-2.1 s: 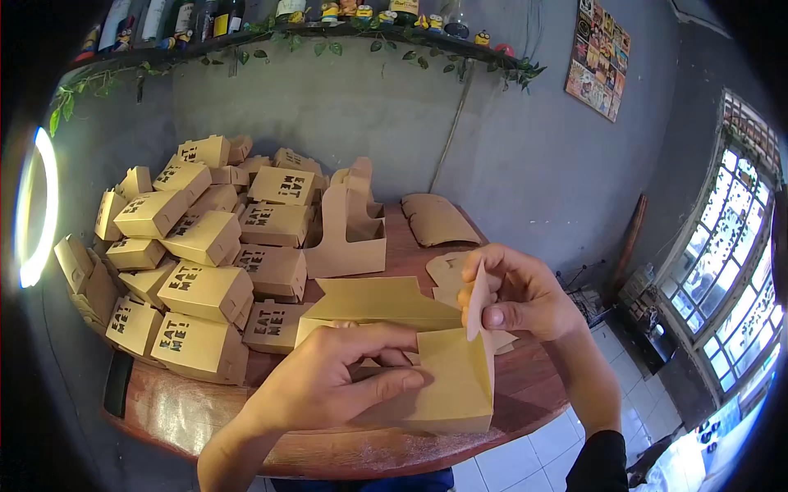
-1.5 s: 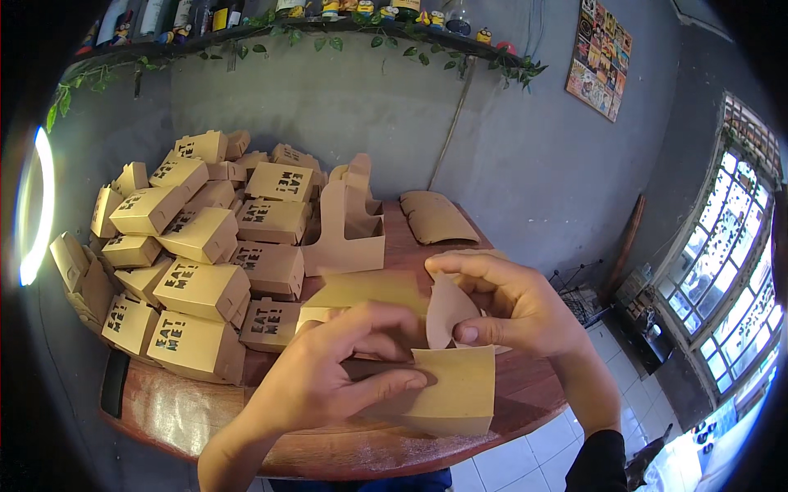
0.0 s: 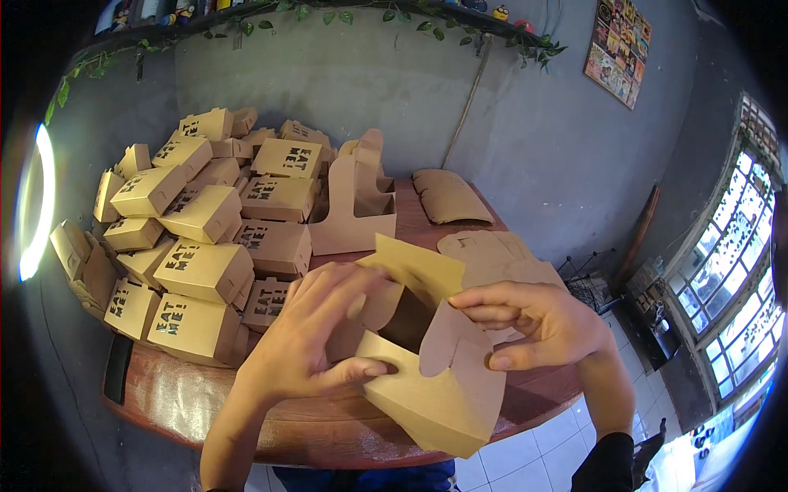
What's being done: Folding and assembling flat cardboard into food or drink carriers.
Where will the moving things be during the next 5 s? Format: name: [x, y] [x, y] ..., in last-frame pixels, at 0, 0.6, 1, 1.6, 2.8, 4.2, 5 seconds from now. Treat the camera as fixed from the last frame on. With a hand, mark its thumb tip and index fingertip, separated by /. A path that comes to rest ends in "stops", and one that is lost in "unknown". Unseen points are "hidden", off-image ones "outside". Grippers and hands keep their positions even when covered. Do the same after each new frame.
brown cardboard drink carrier: [425, 351] [417, 372] [425, 372] [427, 384] outside outside [222, 431]
left hand: [390, 376]/[373, 286] [400, 340]/[387, 286] [386, 375]/[377, 339] [385, 356]/[375, 343] [348, 242]/[335, 248] [323, 292]/[335, 256] [287, 288]/[310, 257]
right hand: [492, 368]/[451, 295] [489, 395]/[441, 323] [437, 463]/[392, 382] [415, 473]/[384, 430] [449, 197]/[436, 147] [407, 279]/[342, 238] [365, 440]/[337, 316]

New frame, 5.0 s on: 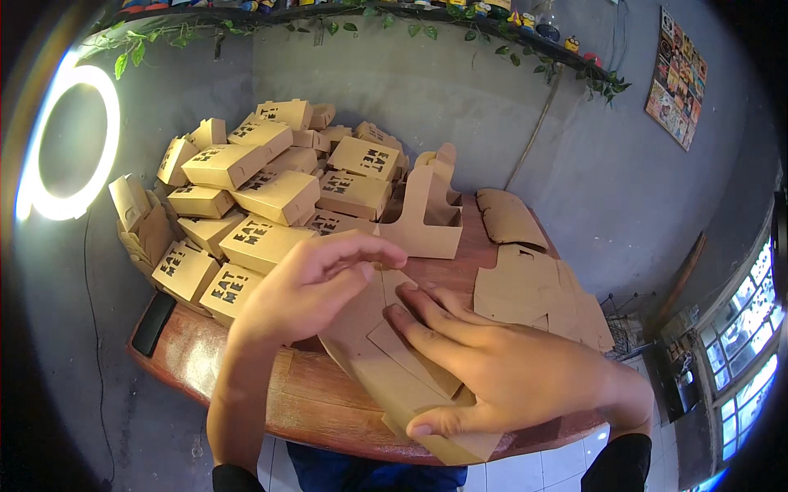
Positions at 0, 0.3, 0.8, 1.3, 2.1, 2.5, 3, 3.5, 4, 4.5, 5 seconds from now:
brown cardboard drink carrier: [406, 363] [425, 342] [499, 302] [445, 249] [433, 243] [434, 251] stops
brown foldable cardboard carrier: [536, 295] [536, 295] [536, 295] [536, 295] [536, 295] [536, 295] [541, 292] [578, 273] [524, 309] [494, 311] [488, 311]
left hand: [374, 277]/[397, 254] [385, 375]/[407, 275] [435, 350]/[436, 290] [427, 259]/[426, 250] [410, 232]/[402, 199] [385, 263]/[377, 206] [363, 326]/[361, 283] [431, 307]/[433, 249] [493, 291]/[484, 249] [460, 279]/[466, 204] [472, 296]/[466, 244]
right hand: [420, 423]/[414, 309] [448, 402]/[437, 312] [564, 283]/[549, 269] [489, 239]/[471, 242] [445, 281]/[454, 266] [476, 292]/[484, 268] [508, 297]/[513, 297] [641, 214]/[634, 220] [566, 269]/[567, 242] [519, 276]/[515, 235] [500, 260]/[488, 236]

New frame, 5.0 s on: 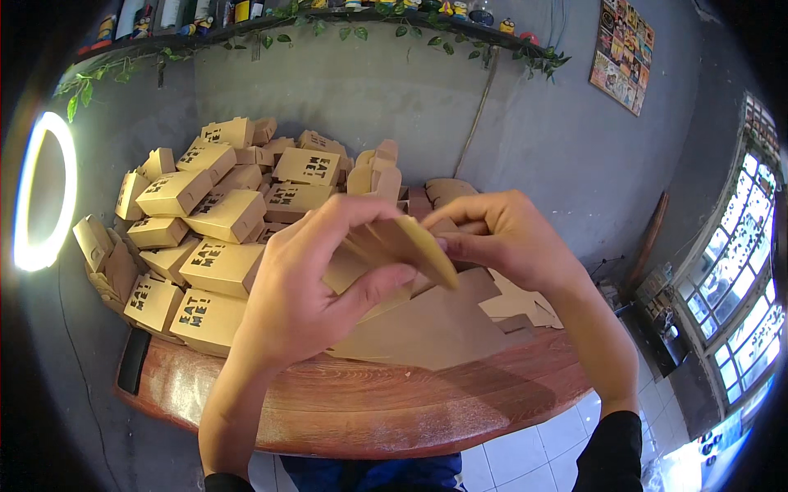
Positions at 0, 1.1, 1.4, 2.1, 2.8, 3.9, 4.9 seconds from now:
brown foldable cardboard carrier: [412, 295] [352, 306] [330, 319] [342, 289] [427, 326] [373, 332] [390, 304]
left hand: [404, 283]/[389, 234] [336, 243]/[301, 188] [320, 241]/[299, 192] [346, 272]/[356, 189] [389, 318]/[384, 299] [339, 275]/[359, 262] [341, 386]/[345, 316]
right hand: [435, 245]/[422, 224] [401, 313]/[397, 283] [394, 366]/[384, 329] [460, 351]/[441, 332] [445, 304]/[431, 277] [381, 317]/[385, 295] [371, 360]/[366, 335]

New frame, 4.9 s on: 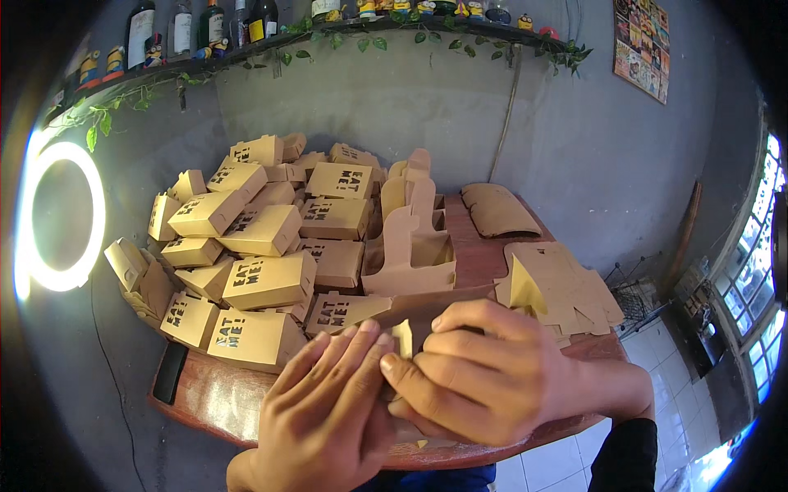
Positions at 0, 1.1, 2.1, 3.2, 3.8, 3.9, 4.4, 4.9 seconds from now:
brown foldable cardboard carrier: [425, 338] [452, 381] [444, 385] [451, 388] [459, 372] [465, 371] [470, 358] [471, 363]
left hand: [377, 406]/[382, 338] [366, 388]/[371, 356] [342, 389]/[354, 356] [357, 385]/[378, 362] [377, 382]/[392, 367] [378, 383]/[392, 366] [398, 388]/[396, 366] [392, 383]/[400, 365]
right hand: [408, 381]/[403, 358] [537, 333]/[505, 312] [540, 364]/[506, 377] [521, 369]/[470, 309] [509, 355]/[499, 310] [508, 350]/[497, 311] [509, 365]/[492, 332] [524, 372]/[499, 344]

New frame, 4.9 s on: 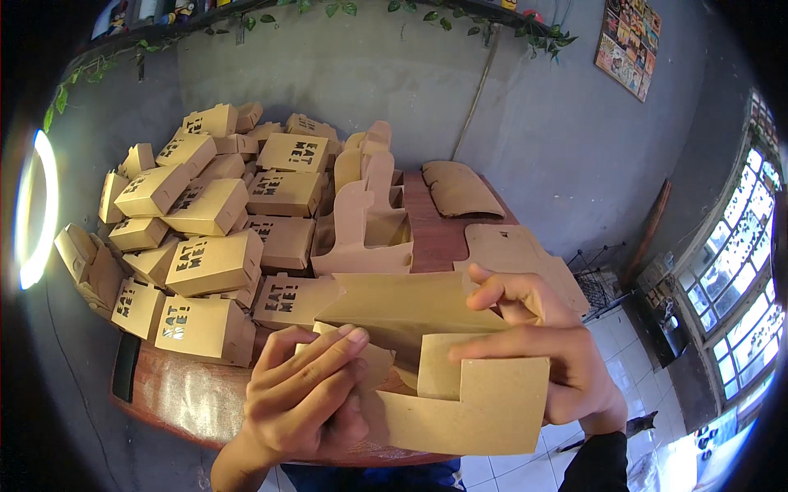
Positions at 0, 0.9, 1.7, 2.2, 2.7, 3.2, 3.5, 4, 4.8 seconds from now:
brown foldable cardboard carrier: [431, 367] [434, 404] [427, 403] [449, 373] [469, 318] [441, 313] [444, 312] [449, 307] [422, 308]
left hand: [341, 387]/[349, 366] [368, 428]/[373, 410] [387, 408]/[367, 408] [405, 382]/[374, 385] [388, 340]/[350, 269] [367, 292]/[368, 269] [365, 300]/[369, 279] [355, 278]/[357, 269] [333, 277]/[336, 269]
right hand: [491, 377]/[464, 347] [473, 391]/[455, 405] [485, 428]/[442, 396] [531, 452]/[473, 360] [576, 331]/[509, 262] [526, 340]/[486, 262] [526, 330]/[493, 255] [523, 317]/[492, 248] [495, 330]/[459, 260]

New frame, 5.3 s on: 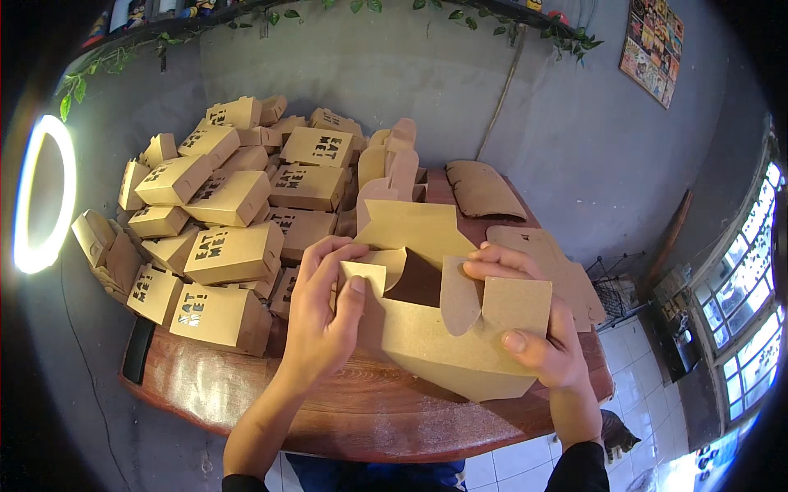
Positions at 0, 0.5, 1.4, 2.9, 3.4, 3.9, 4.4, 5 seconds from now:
brown foldable cardboard carrier: [437, 307] [435, 311] [433, 311] [431, 326] [438, 325] [449, 320] [465, 323] [459, 351]
left hand: [358, 277]/[364, 254] [356, 270]/[368, 264] [363, 286]/[358, 269] [354, 296]/[363, 272] [357, 292]/[368, 283] [406, 385]/[399, 295] [425, 370]/[425, 291] [407, 289]/[414, 284]
right hand: [508, 342]/[473, 273] [504, 345]/[464, 278] [514, 340]/[469, 276] [499, 296]/[486, 234] [504, 294]/[487, 241] [550, 265]/[499, 286] [530, 350]/[511, 297] [484, 257]/[472, 281]

